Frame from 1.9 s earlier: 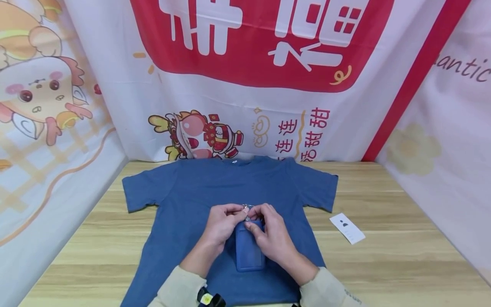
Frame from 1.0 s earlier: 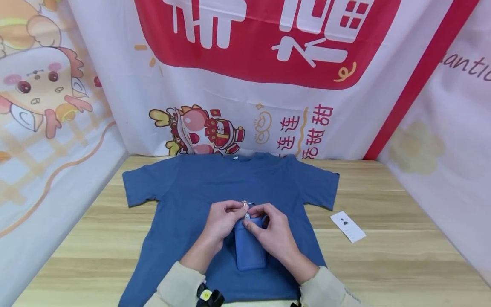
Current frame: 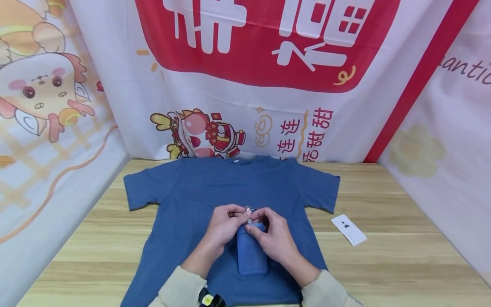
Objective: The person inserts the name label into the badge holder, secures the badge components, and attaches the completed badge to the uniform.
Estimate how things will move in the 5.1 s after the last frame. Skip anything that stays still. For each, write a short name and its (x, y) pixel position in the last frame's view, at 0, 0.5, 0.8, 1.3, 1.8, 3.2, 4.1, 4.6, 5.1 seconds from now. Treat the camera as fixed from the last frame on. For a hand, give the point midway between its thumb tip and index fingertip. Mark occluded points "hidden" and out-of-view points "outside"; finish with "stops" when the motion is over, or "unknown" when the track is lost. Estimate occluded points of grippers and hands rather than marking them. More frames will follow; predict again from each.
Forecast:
blue badge holder frame with clear window: (252, 250) (252, 250) (252, 251) (253, 251) (253, 252) (253, 251) (253, 249) (252, 243) (248, 241)
blue badge holder back cover: (252, 250) (252, 250) (252, 251) (253, 251) (253, 252) (253, 251) (253, 249) (252, 243) (248, 241)
left hand: (246, 211) (247, 212) (247, 212) (247, 213) (247, 213) (247, 211) (248, 211) (246, 204) (240, 200)

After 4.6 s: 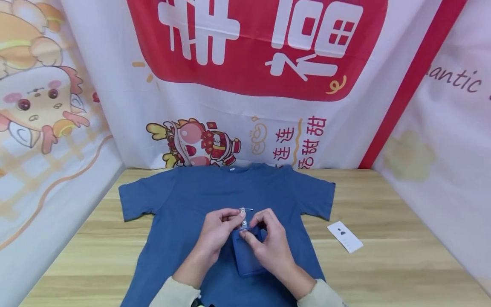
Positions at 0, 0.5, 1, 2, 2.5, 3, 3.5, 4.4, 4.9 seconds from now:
blue badge holder frame with clear window: (247, 252) (244, 249) (245, 246) (248, 247) (253, 243) (254, 241) (255, 237) (259, 225) (257, 224)
blue badge holder back cover: (247, 252) (244, 249) (245, 246) (248, 247) (253, 243) (254, 241) (255, 237) (259, 225) (257, 224)
metal badge clip with clear strap: (243, 217) (238, 214) (239, 211) (240, 215) (229, 228) (238, 244) stops
left hand: (242, 211) (235, 208) (235, 205) (236, 213) (233, 226) (233, 227) (236, 213) (252, 227) (250, 222)
right hand: (242, 229) (238, 226) (239, 223) (242, 221) (248, 216) (250, 214) (254, 210) (266, 203) (266, 205)

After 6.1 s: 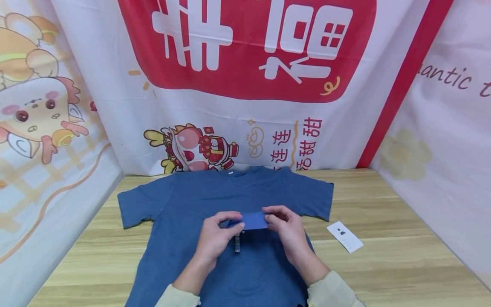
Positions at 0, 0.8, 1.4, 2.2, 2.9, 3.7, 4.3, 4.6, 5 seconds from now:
blue badge holder frame with clear window: (249, 222) (248, 220) (248, 223) (247, 222) (244, 222) (239, 221) (235, 219) (234, 218) (239, 223)
blue badge holder back cover: (250, 221) (248, 219) (248, 222) (248, 221) (251, 221) (261, 219) (271, 214) (273, 224) (275, 224)
left hand: (240, 218) (234, 213) (234, 213) (232, 211) (227, 208) (223, 207) (218, 206) (216, 207) (221, 210)
right hand: (261, 211) (260, 210) (259, 210) (255, 211) (259, 211) (270, 211) (278, 208) (280, 211) (280, 213)

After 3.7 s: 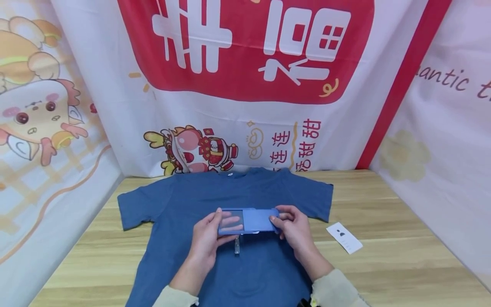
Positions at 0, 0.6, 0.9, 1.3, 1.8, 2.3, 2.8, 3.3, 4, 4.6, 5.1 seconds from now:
blue badge holder frame with clear window: (239, 222) (235, 220) (234, 219) (239, 224) (239, 227) (240, 228) (239, 228) (239, 228) (239, 228) (240, 230) (243, 232)
blue badge holder back cover: (261, 220) (270, 215) (272, 225) stops
white name label card: (344, 238) (344, 238) (344, 238) (344, 238) (344, 238) (344, 238) (338, 233) (338, 235) (332, 234) (309, 227) (291, 222)
left hand: (222, 208) (217, 207) (215, 208) (221, 211) (221, 213) (222, 214) (223, 215) (224, 216) (223, 215) (225, 217) (227, 217)
right hand: (270, 212) (277, 209) (279, 212) (279, 214) (309, 210) (346, 221) (335, 229) (334, 231) (326, 223) (307, 222) (295, 223)

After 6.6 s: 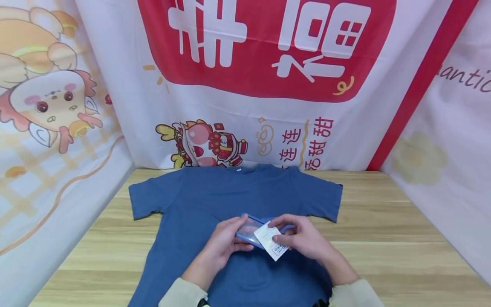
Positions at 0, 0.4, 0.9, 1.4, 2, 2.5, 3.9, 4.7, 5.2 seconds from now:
blue badge holder frame with clear window: (252, 233) (253, 231) (258, 233) (257, 227) (258, 227) (254, 224) (249, 223) (248, 220) (246, 219)
blue badge holder back cover: hidden hidden hidden hidden hidden hidden (288, 207) (269, 215) (275, 217)
white name label card: (272, 240) (261, 235) (258, 233) (255, 226) (255, 226) (251, 224) (247, 222) (242, 219) (243, 218)
left hand: (247, 217) (246, 217) (248, 222) (242, 219) (240, 218) (236, 213) (231, 212) stops
right hand: (267, 231) (256, 228) (254, 223) (263, 218) (264, 218) (271, 210) (294, 206) (278, 211) (284, 215)

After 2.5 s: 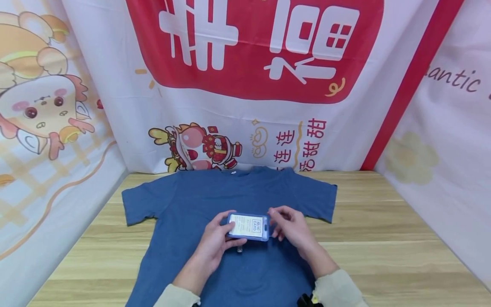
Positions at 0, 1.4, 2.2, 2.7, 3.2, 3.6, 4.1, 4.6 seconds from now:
blue badge holder frame with clear window: (249, 227) (244, 225) (243, 222) stops
blue badge holder back cover: hidden (282, 208) (264, 217) (270, 219) stops
white name label card: (246, 226) (242, 224) (237, 222) stops
left hand: (231, 216) (226, 215) (225, 214) (223, 213) stops
right hand: (265, 212) (288, 208) (273, 213) (279, 216) stops

